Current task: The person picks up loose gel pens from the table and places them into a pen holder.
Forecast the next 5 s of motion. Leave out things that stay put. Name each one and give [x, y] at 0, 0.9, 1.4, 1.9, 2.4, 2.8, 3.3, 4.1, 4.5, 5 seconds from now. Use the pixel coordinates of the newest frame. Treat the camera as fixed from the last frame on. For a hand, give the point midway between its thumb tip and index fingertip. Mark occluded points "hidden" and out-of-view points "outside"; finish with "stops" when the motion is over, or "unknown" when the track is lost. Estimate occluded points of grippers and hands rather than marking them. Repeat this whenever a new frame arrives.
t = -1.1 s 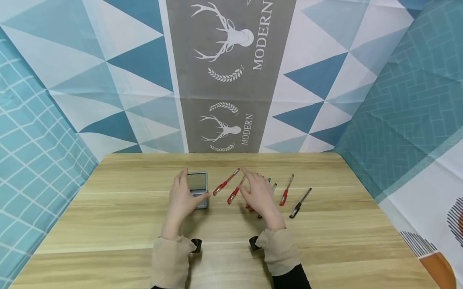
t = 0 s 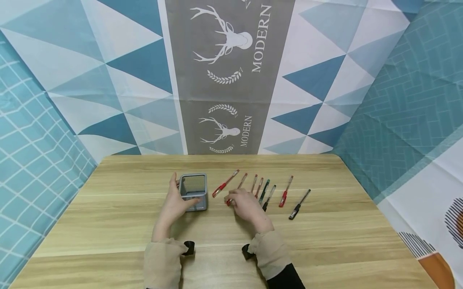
red gel pen: [237, 189] [236, 191] [237, 193] [237, 193] [239, 188] [239, 184] [240, 183] [238, 185] [236, 183] [232, 179]
right hand: [225, 201] [225, 207] [227, 211] [226, 209] [224, 193] [226, 184] [230, 181] [232, 175] stops

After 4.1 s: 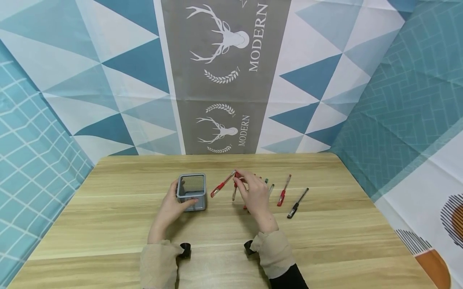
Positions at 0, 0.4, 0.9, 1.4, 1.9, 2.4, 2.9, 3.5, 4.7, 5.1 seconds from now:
red gel pen: [236, 185] [234, 183] [229, 179] [220, 180] [212, 186] [204, 191] [200, 193] stops
right hand: [230, 175] [230, 175] [233, 173] [225, 176] [215, 181] [206, 188] [199, 193] [199, 194] [200, 193] [205, 193]

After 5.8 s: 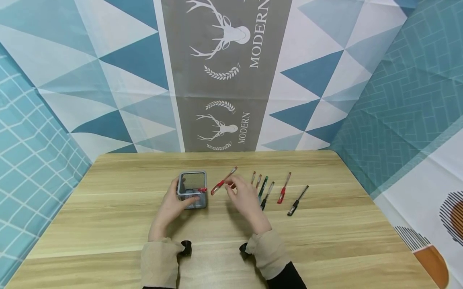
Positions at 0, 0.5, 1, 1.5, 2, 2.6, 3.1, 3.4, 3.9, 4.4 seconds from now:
right hand: [221, 185] [232, 189] [235, 194] [236, 196] [238, 200] [237, 203] [236, 204] [236, 203] [239, 197] [236, 188]

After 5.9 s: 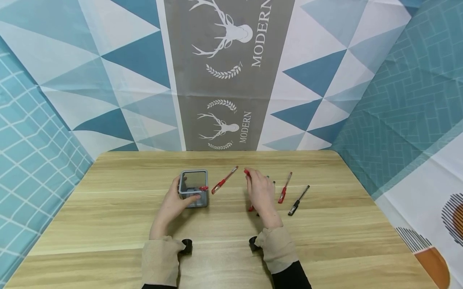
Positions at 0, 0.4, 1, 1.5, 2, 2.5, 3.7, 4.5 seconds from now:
red gel pen: [249, 176] [248, 175] [250, 175] [249, 176] [248, 176] [246, 179] [243, 178] [240, 172]

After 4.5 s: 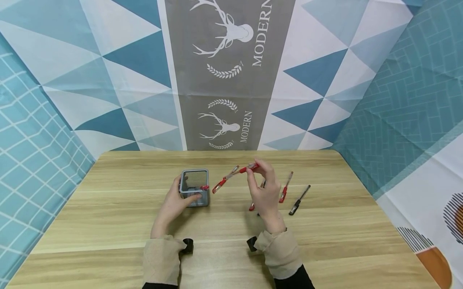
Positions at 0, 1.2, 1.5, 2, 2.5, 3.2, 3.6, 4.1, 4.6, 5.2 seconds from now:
red gel pen: [241, 171] [217, 178] [208, 183] [204, 187] [202, 187] [201, 187] stops
right hand: [247, 166] [222, 177] [214, 183] [208, 186] [205, 187] [202, 188] [199, 190] stops

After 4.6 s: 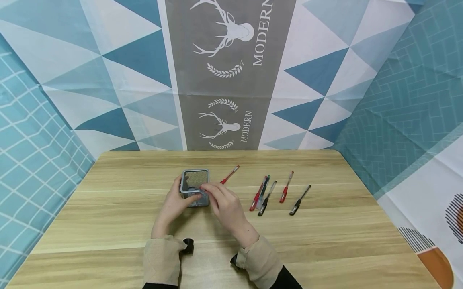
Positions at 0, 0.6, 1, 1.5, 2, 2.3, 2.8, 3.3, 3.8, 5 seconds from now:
right hand: [199, 191] [198, 192] [198, 192] [200, 191] [201, 190] [202, 191] [201, 191] [201, 189] [221, 176] [229, 185]

